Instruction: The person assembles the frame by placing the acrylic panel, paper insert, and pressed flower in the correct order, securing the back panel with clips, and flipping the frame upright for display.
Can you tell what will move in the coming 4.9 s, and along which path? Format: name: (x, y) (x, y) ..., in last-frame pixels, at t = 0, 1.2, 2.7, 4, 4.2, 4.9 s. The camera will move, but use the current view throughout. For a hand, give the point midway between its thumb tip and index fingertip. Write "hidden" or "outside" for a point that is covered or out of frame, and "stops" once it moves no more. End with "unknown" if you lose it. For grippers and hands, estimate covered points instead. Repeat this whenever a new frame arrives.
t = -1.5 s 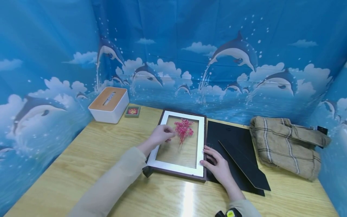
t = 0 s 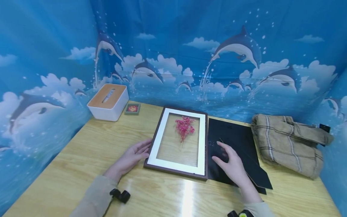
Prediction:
black back panel with stand: (235, 152) (232, 152) (212, 139) (191, 133) (190, 136) (187, 136)
left hand: (149, 147) (149, 148) (179, 151) (164, 146) (163, 148) (156, 144)
right hand: (215, 150) (241, 157) (224, 145) (219, 153) (217, 153) (212, 150)

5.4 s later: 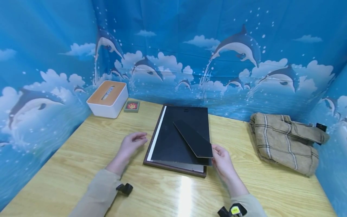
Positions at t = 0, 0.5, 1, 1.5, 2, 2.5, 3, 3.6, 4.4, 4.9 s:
left hand: (146, 137) (148, 141) (148, 142) (149, 142) (150, 141) (155, 142) (156, 142) (152, 144) stops
right hand: (207, 148) (204, 151) (206, 155) (206, 155) (203, 147) (202, 146) (202, 146) (205, 148) stops

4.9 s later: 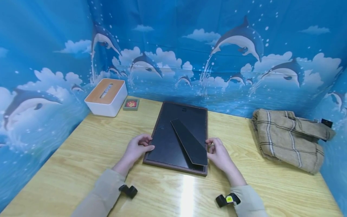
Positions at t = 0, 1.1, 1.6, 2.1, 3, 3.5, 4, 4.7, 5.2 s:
right hand: (205, 148) (203, 147) (203, 147) (204, 146) (205, 123) (205, 123) (204, 123) (204, 123) (201, 129)

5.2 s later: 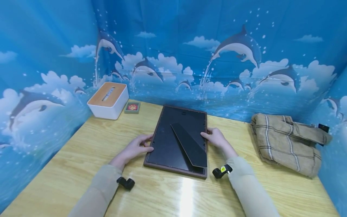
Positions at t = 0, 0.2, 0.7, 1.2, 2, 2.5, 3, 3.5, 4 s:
dark wooden picture frame: (178, 140) (179, 140) (182, 133) (190, 114) (192, 107) (192, 108) (192, 108) (189, 106) (187, 106)
black back panel with stand: (178, 140) (179, 140) (182, 132) (190, 114) (192, 108) (192, 110) (191, 110) (189, 109) (186, 111)
left hand: (152, 141) (152, 141) (153, 137) (158, 124) (157, 118) (156, 119) (184, 129) (177, 132) (173, 131)
right hand: (201, 132) (201, 132) (208, 121) (221, 110) (223, 111) (223, 112) (222, 112) (219, 114) (216, 117)

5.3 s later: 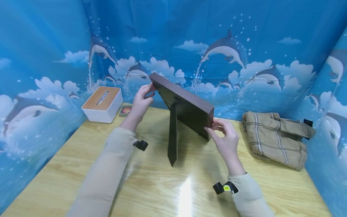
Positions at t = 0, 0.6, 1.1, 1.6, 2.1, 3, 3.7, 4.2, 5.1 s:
black back panel with stand: (181, 112) (181, 111) (183, 113) (169, 126) (168, 127) hidden (166, 130) stops
left hand: (152, 90) (165, 96) (176, 100) (172, 95) (172, 99) (182, 108) (173, 100) (164, 96) (164, 98)
right hand: (209, 125) (209, 125) (206, 127) (197, 132) (194, 132) (199, 136) (188, 137) (179, 135) (207, 110)

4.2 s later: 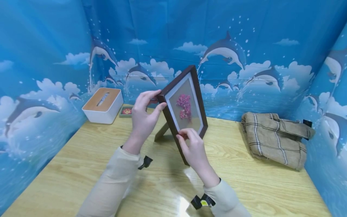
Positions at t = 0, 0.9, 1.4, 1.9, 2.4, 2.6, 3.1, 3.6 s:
dark wooden picture frame: (185, 114) (185, 115) (185, 115) (184, 119) (183, 120) (182, 119) (180, 120) (180, 121)
left hand: (163, 97) (164, 99) (164, 103) (156, 98) (149, 95) (148, 93) (147, 91) (146, 94)
right hand: (178, 135) (207, 111) (205, 113) (211, 121) (211, 130) (210, 134) (207, 142) (206, 144)

